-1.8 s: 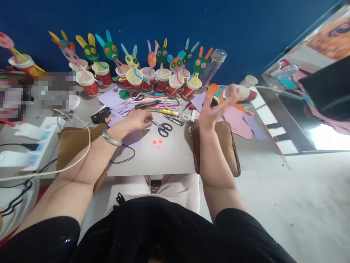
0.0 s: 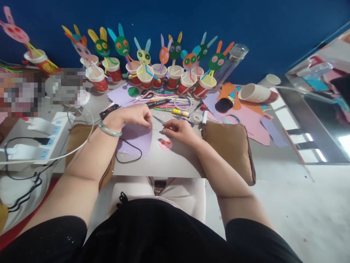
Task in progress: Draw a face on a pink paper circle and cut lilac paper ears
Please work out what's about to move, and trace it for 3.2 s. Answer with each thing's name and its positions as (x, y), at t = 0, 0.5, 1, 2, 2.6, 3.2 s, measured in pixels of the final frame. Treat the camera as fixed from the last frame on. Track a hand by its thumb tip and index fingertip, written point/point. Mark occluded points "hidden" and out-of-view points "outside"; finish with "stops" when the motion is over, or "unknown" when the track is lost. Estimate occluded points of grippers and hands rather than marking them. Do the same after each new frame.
lilac paper sheet with yellow back: (137, 137) (144, 141) (160, 120) (168, 99) (172, 97) (175, 100)
left hand: (150, 129)/(147, 128) (156, 125)/(156, 126) (153, 111)/(152, 108) (157, 97)/(151, 88) (158, 97)/(154, 97) unknown
right hand: (162, 130)/(162, 128) (156, 137)/(166, 142) (173, 115)/(177, 123) (186, 107)/(179, 115) (183, 105)/(184, 116) (186, 104)/(187, 112)

